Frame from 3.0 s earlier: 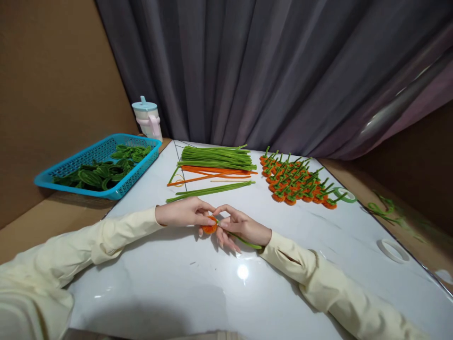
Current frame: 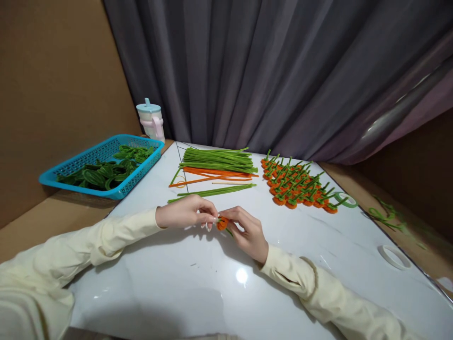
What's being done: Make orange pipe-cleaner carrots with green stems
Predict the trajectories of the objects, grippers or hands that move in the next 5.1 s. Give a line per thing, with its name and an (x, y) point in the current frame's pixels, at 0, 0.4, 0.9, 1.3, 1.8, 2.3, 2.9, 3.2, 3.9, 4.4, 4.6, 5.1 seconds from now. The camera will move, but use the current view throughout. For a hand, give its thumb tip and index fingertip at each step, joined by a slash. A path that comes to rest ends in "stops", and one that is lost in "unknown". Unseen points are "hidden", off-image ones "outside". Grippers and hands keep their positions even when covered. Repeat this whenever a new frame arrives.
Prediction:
orange pipe-cleaner carrot with green stem: (222, 224) (220, 224) (218, 223) (226, 211) (221, 215) (219, 220) (221, 213) (222, 217) (220, 222) (220, 217) (221, 218) (223, 214)
left hand: (217, 220)/(216, 227) (215, 218)/(215, 226) (217, 219)/(216, 226) (223, 211)/(221, 202) (223, 209)/(227, 209) (219, 212)/(223, 210) (222, 211)/(227, 210) (220, 213)/(227, 212) (223, 213)/(222, 216) (222, 211)/(224, 210) (222, 211)/(223, 214) (224, 214)/(225, 216)
right hand: (230, 220)/(221, 220) (229, 225)/(219, 221) (227, 227)/(217, 218) (237, 218)/(226, 210) (230, 226)/(224, 215) (225, 230)/(226, 218) (232, 228)/(220, 218) (232, 221)/(223, 224) (224, 223)/(224, 227) (222, 220)/(225, 223) stops

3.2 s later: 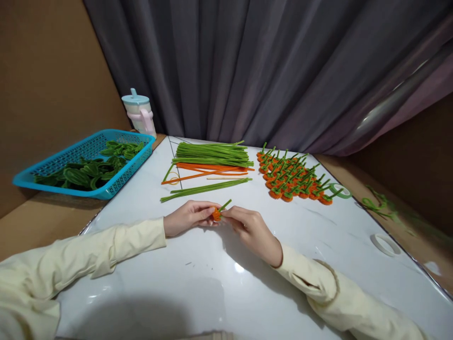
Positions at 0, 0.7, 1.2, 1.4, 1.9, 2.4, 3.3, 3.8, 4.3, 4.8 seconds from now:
left hand: (215, 210)/(222, 209) (218, 211)/(217, 213) (216, 208)/(220, 206) (217, 208)/(219, 211) (218, 211)/(220, 213) (221, 212)/(216, 219) (220, 211)/(214, 221) (222, 209)/(215, 222) (220, 214)/(220, 207) (218, 217)/(219, 217)
right hand: (227, 218)/(218, 221) (218, 221)/(220, 224) (217, 218)/(220, 221) (217, 218)/(221, 221) (218, 220)/(221, 219) (225, 222)/(219, 227) (224, 227)/(220, 228) (225, 238)/(210, 234) (225, 213)/(224, 211) (226, 217)/(221, 222)

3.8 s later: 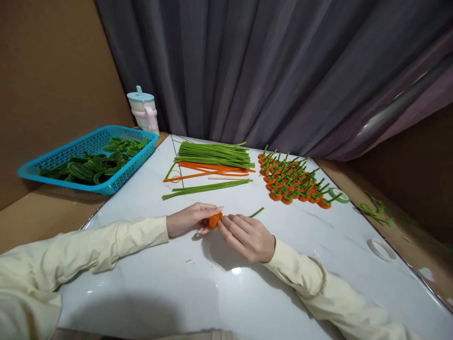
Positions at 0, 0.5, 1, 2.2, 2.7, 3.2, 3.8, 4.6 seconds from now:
orange pipe-cleaner carrot with green stem: (215, 220) (222, 208) (220, 211) (221, 218) (221, 213) (222, 215) (217, 212) (229, 214)
left hand: (224, 208)/(216, 221) (222, 213)/(222, 206) (220, 216)/(221, 216) (220, 221)/(227, 224) (221, 208)/(226, 211) (221, 211)/(226, 206) (220, 209)/(224, 207) (224, 216)/(225, 215)
right hand: (227, 236)/(212, 232) (227, 212)/(226, 210) (227, 217)/(223, 221) (237, 230)/(225, 235) (222, 223)/(226, 230) (222, 228)/(227, 235) (235, 228)/(229, 229) (223, 233)/(229, 211)

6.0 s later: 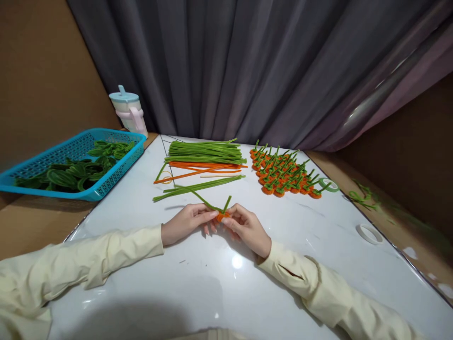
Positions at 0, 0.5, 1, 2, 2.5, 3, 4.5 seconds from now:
orange pipe-cleaner carrot with green stem: (222, 215) (221, 210) (220, 217) (218, 228) (217, 225) (217, 223) (225, 199)
thin wooden stick: (219, 177) (219, 177) (219, 177) (219, 177) (219, 177) (219, 177) (210, 167)
left hand: (220, 213)/(220, 221) (219, 209)/(216, 224) (221, 218)/(226, 215) (219, 223)/(219, 220) (218, 223)/(219, 220) (214, 221)/(216, 221) (222, 196)/(231, 195)
right hand: (222, 218)/(227, 220) (226, 205)/(224, 216) (225, 226)/(221, 222) (232, 226)/(221, 227) (229, 226)/(223, 225) (232, 219)/(227, 216) (214, 168)/(210, 169)

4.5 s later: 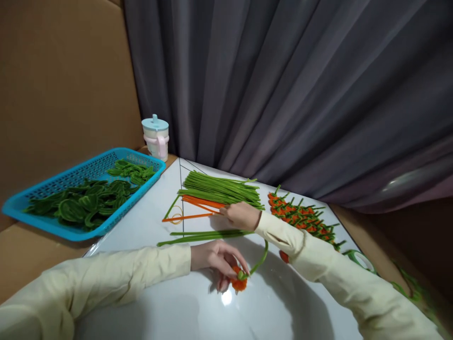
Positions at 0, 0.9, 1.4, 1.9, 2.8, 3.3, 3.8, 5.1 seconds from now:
orange pipe-cleaner carrot with green stem: (240, 280) (257, 234) (254, 236) (256, 239) (259, 237) (260, 242) (259, 246) (261, 259)
thin wooden stick: (225, 215) (277, 237) (269, 246) (275, 252) (278, 246) hidden hidden (281, 256)
left hand: (237, 277)/(247, 271) (266, 240)/(258, 227) (262, 245)/(256, 232) (257, 226)/(262, 233) (263, 239)/(266, 235) (263, 248)/(270, 235) (261, 253)/(270, 232) (260, 254)/(266, 256)
right hand: (229, 215)/(223, 214) (278, 243)/(264, 243) (265, 248)/(255, 250) (269, 255)/(253, 231) (272, 247)/(259, 240) (265, 245)/(270, 256) (265, 251)/(265, 258) (280, 264)/(272, 258)

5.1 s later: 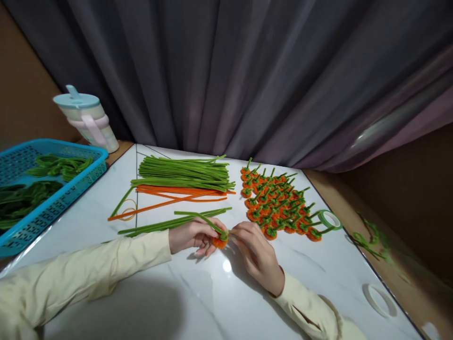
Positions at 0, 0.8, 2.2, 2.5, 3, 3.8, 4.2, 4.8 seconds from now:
orange pipe-cleaner carrot with green stem: (220, 239) (221, 253) (225, 247) (225, 248) (225, 249) (220, 239) (222, 234) (224, 241)
thin wooden stick: (234, 233) (248, 236) (248, 236) (248, 236) (248, 236) (238, 231) (259, 233) (260, 266)
left hand: (219, 235)/(228, 234) (225, 240)/(221, 243) (228, 246)/(236, 243) (225, 249)/(238, 247) (225, 251)/(238, 251) (220, 241)/(224, 233) (221, 227)/(225, 230) (228, 245)/(228, 242)
right hand: (240, 241)/(231, 236) (235, 256)/(222, 262) (234, 253)/(229, 256) (234, 253)/(230, 250) (236, 250)/(229, 253) (246, 239)/(234, 235) (262, 238)/(249, 235) (247, 269)/(222, 252)

